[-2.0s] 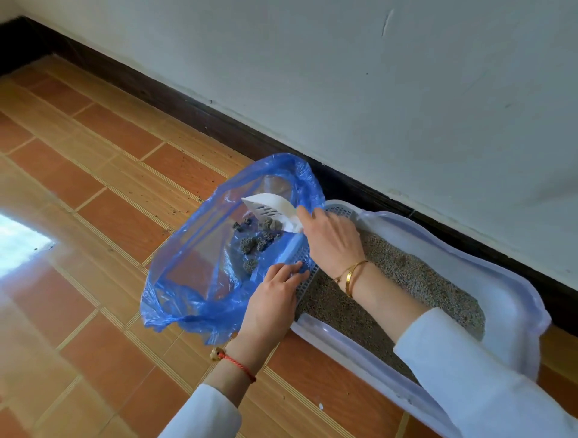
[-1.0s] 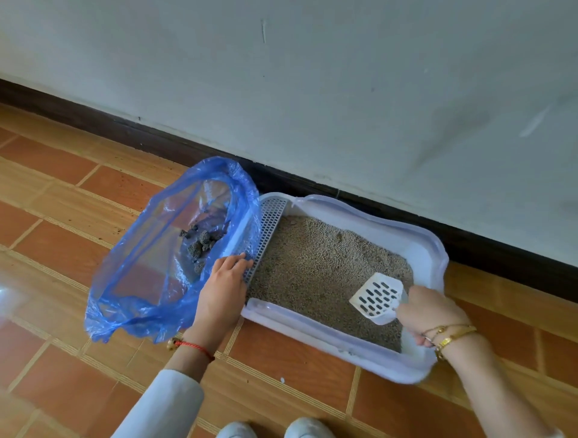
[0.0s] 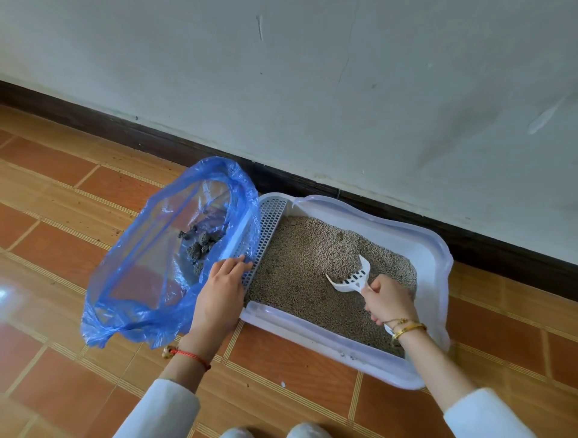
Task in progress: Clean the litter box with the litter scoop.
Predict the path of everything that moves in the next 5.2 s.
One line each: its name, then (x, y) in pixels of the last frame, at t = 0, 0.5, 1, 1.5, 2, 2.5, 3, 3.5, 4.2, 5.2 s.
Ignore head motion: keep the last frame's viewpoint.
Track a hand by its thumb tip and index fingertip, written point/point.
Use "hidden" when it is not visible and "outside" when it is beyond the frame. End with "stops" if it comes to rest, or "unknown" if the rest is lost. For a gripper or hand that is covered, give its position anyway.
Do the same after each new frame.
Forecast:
white slotted litter scoop: (355, 280) (345, 262) (345, 261) (343, 258) (307, 236) (214, 221) (286, 219) (312, 275) (280, 286) (321, 262)
left hand: (236, 282)/(250, 265) (239, 282)/(251, 264) (239, 282)/(250, 264) (240, 282)/(251, 266) (238, 280)/(250, 263) (237, 281)/(250, 259) (238, 284)/(248, 258) (231, 281)/(211, 254) (232, 288)/(222, 259) (230, 288)/(222, 259)
right hand: (367, 284)/(370, 297) (359, 278)/(365, 286) (366, 282)/(372, 290) (364, 278)/(370, 286) (327, 257)/(332, 265) (245, 228)/(237, 217) (310, 233)/(316, 237) (333, 280)/(338, 282) (302, 293)/(304, 291) (343, 278)/(351, 285)

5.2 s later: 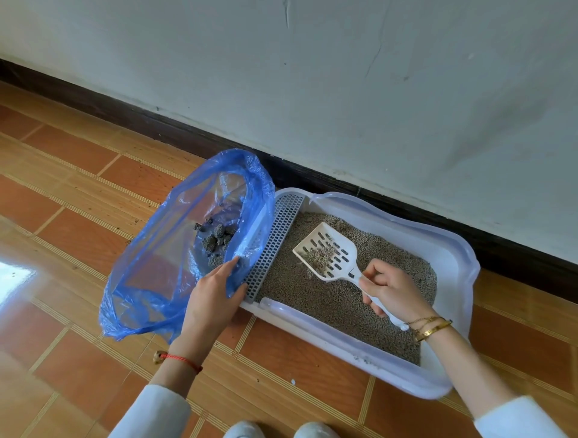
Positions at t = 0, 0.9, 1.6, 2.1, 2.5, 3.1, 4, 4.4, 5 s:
white slotted litter scoop: (338, 262) (246, 201) (237, 203) (341, 260) (364, 264) (344, 261) (356, 255) (364, 230) (234, 207)
left hand: (244, 283)/(237, 253) (244, 278)/(236, 248) (242, 279)/(237, 254) (252, 272)/(243, 243) (260, 276)/(255, 248) (261, 278)/(256, 252) (259, 279)/(256, 253) (259, 277)/(256, 250) (245, 274)/(249, 252)
right hand: (360, 280)/(368, 288) (265, 211)/(277, 215) (263, 214)/(257, 204) (354, 276)/(358, 283) (378, 276)/(378, 284) (350, 274)/(355, 282) (376, 275)/(383, 285) (386, 250)/(394, 259) (253, 214)/(256, 208)

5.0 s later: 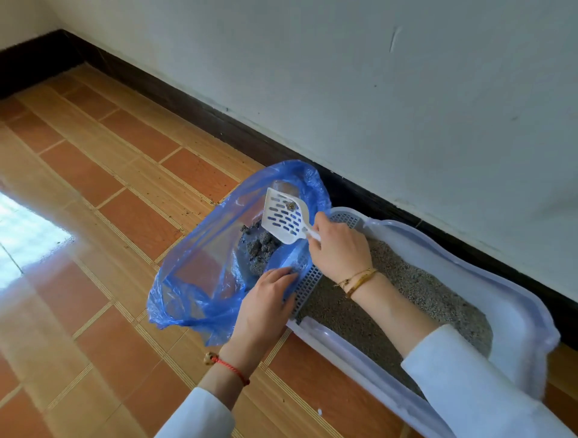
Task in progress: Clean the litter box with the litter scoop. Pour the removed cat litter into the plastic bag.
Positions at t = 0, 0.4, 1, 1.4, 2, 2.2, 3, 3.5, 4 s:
white slotted litter scoop: (291, 219) (279, 223) (428, 311) (423, 324) (420, 325) (415, 323) stops
blue plastic bag: (235, 253) (236, 252) (241, 252) stops
left hand: (292, 290)/(299, 268) (293, 289)/(299, 268) (293, 294)/(301, 273) (298, 298)/(302, 276) (296, 300)/(303, 277) (292, 292)/(297, 271) (158, 302)/(156, 280) (179, 294)/(161, 324) (166, 303)/(160, 314)
right hand: (312, 231)/(315, 226) (314, 236)/(306, 228) (439, 336)/(440, 343) (430, 355)/(431, 354) (423, 329)/(425, 326) (390, 275)/(389, 279) (302, 198)/(307, 181) (318, 202)/(320, 189) (324, 203)/(328, 189)

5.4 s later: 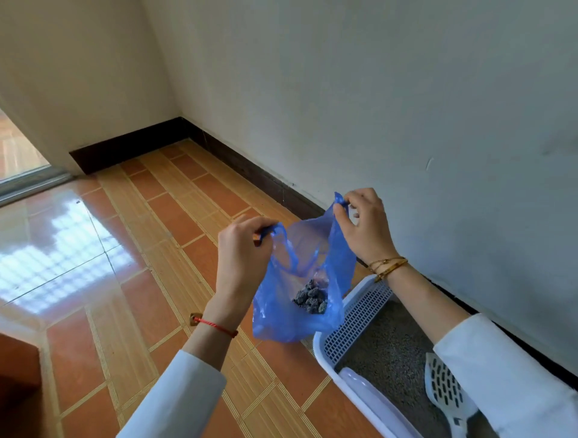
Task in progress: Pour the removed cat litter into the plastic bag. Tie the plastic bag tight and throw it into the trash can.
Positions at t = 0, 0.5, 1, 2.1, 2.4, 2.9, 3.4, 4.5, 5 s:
blue plastic bag: (303, 280) (292, 251) (279, 288) (276, 294) (281, 297) (278, 296) (276, 284) (279, 311) (281, 300)
left hand: (266, 232)/(278, 217) (253, 160)/(252, 170) (262, 200)/(280, 202) (272, 210)/(286, 208) (284, 231)/(294, 215) (271, 223)/(275, 245) (245, 220)/(255, 218) (202, 271)/(211, 266) (266, 232)/(272, 220)
right hand: (337, 206)/(340, 212) (320, 141)/(318, 152) (300, 197)/(285, 190) (287, 211)/(291, 214) (302, 218)/(290, 222) (278, 222)/(294, 220) (301, 217)/(299, 238) (365, 258)/(361, 272) (284, 233)/(283, 230)

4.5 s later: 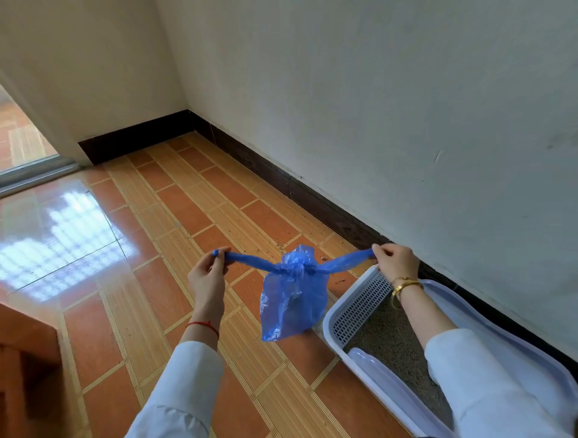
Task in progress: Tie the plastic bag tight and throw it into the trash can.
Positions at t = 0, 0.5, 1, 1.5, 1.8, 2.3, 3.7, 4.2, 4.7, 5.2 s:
blue plastic bag: (294, 294) (299, 281) (306, 288) (303, 288) (296, 281) (287, 277) hidden hidden hidden hidden
left hand: (222, 255)/(230, 250) (286, 217)/(292, 207) (300, 225)/(300, 210) (298, 232)/(294, 234) (286, 231)/(285, 230) (277, 228)/(276, 224) unknown
right hand: (375, 246)/(371, 259) (302, 219)/(301, 216) (309, 225)/(299, 221) (313, 224)/(305, 226) (311, 229)/(308, 222) (301, 223)/(301, 216) unknown

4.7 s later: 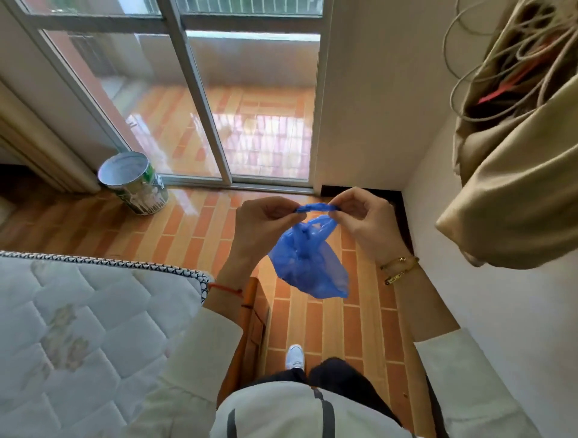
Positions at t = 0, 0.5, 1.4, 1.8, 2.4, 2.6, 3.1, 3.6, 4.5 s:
blue plastic bag: (307, 256) (271, 191) (183, 147) (132, 136) (112, 146) (118, 152) (126, 170) stops
left hand: (298, 216)/(299, 209) (255, 107)/(254, 96) (138, 52)/(135, 49) (74, 40)/(70, 36) (45, 65)/(42, 64) (51, 76)/(48, 77) (44, 86)/(39, 88) (15, 69)/(5, 68) (30, 100)/(15, 102)
right hand: (331, 214)/(332, 208) (276, 102)/(275, 97) (152, 47)/(151, 43) (88, 37)/(86, 34) (57, 59)/(54, 57) (61, 71)/(58, 70) (68, 76)/(65, 75) (44, 56)/(35, 52) (14, 86)/outside

